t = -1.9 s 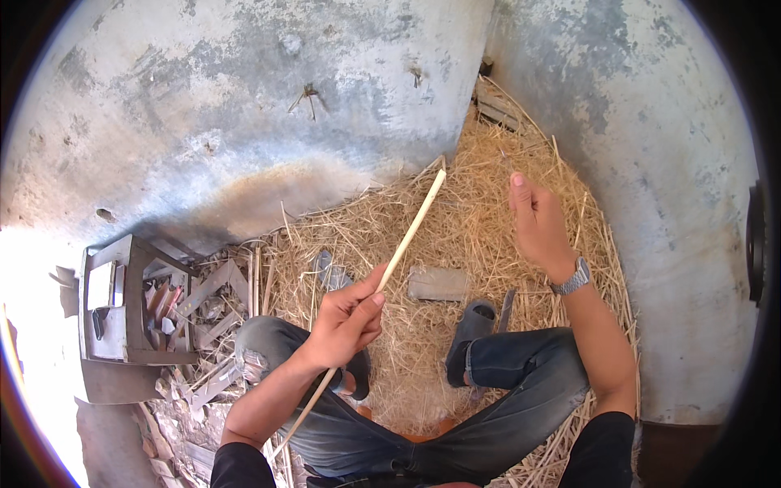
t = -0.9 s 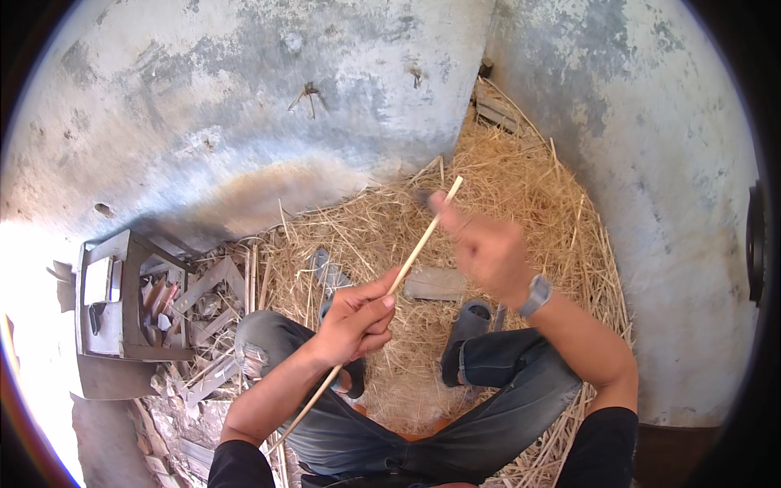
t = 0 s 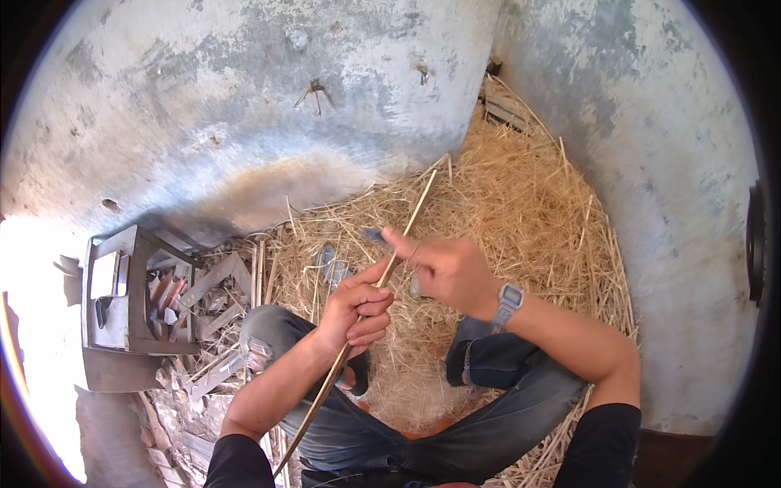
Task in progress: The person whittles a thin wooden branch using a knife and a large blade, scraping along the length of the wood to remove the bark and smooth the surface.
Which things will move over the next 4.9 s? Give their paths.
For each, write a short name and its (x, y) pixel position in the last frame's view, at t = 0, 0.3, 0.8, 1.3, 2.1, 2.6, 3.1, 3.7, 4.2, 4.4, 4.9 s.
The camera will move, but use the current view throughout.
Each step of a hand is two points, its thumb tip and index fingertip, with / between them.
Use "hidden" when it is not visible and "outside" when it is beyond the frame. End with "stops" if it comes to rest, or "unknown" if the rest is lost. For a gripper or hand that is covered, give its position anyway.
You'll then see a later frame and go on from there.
thin pale wooden stick: (381, 283) (388, 287) (377, 283) (375, 273) (368, 285) (374, 284) (375, 286) (387, 293) (397, 303) (398, 302) (391, 298)
small knife with pink handle: (383, 239) (378, 259) (386, 235) (442, 231) (372, 268) (403, 248) (441, 202) (504, 185) (510, 188) (511, 189) (493, 180)
left hand: (384, 293)/(403, 257) (386, 302)/(406, 262) (382, 296)/(402, 257) (379, 283)/(394, 240) (379, 290)/(387, 254) (379, 293)/(388, 244) (380, 299)/(386, 248) (388, 307)/(406, 260) (398, 316)/(422, 273) (398, 317)/(424, 274) (391, 312)/(417, 267)
right hand: (424, 249)/(391, 225) (413, 266)/(385, 242) (409, 261)/(382, 234) (431, 231)/(410, 196) (423, 271)/(374, 251) (426, 260)/(386, 234) (441, 235)/(405, 207) (481, 175)/(481, 156) (479, 185)/(477, 189) (479, 190)/(477, 189) (489, 188)/(484, 156)

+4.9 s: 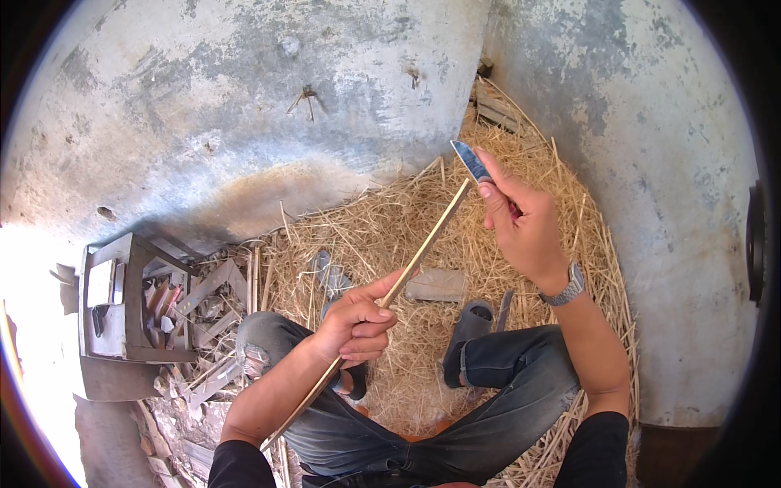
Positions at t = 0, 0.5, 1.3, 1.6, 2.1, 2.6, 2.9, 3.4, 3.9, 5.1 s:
thin pale wooden stick: (387, 301) (389, 306) (397, 321) (331, 311) (396, 302) (401, 310) (409, 313) (401, 311) (393, 302) (378, 303)
small knife with pink handle: (486, 181) (476, 182) (514, 203) (606, 220) (523, 194) (510, 195) (518, 188) (477, 194) (424, 226) (386, 280)
left hand: (387, 314)/(413, 270) (392, 319)/(414, 274) (396, 342)/(420, 287) (368, 281)/(371, 241) (399, 317)/(418, 268) (405, 322)/(426, 275) (412, 325)/(432, 278) (408, 320)/(423, 273) (402, 311)/(413, 266) (385, 314)/(405, 261)
right hand: (483, 189)/(477, 157) (480, 192)/(472, 159) (516, 216)/(499, 175) (611, 224)/(579, 172) (495, 193)/(496, 166) (481, 196)/(480, 182) (495, 182)/(486, 188) (490, 212)/(478, 171) (458, 248)/(437, 212) (414, 286)/(385, 252)

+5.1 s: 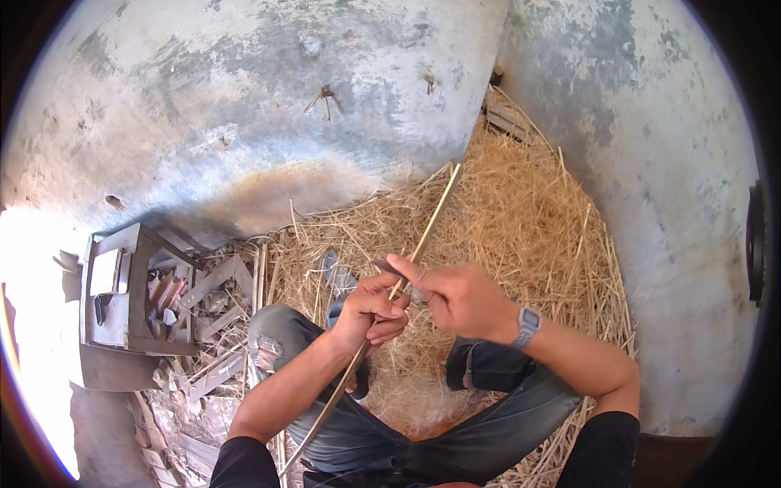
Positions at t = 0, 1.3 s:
small knife with pink handle: (402, 277) (425, 224)
right hand: (427, 284)/(402, 249) (463, 241)/(433, 207)

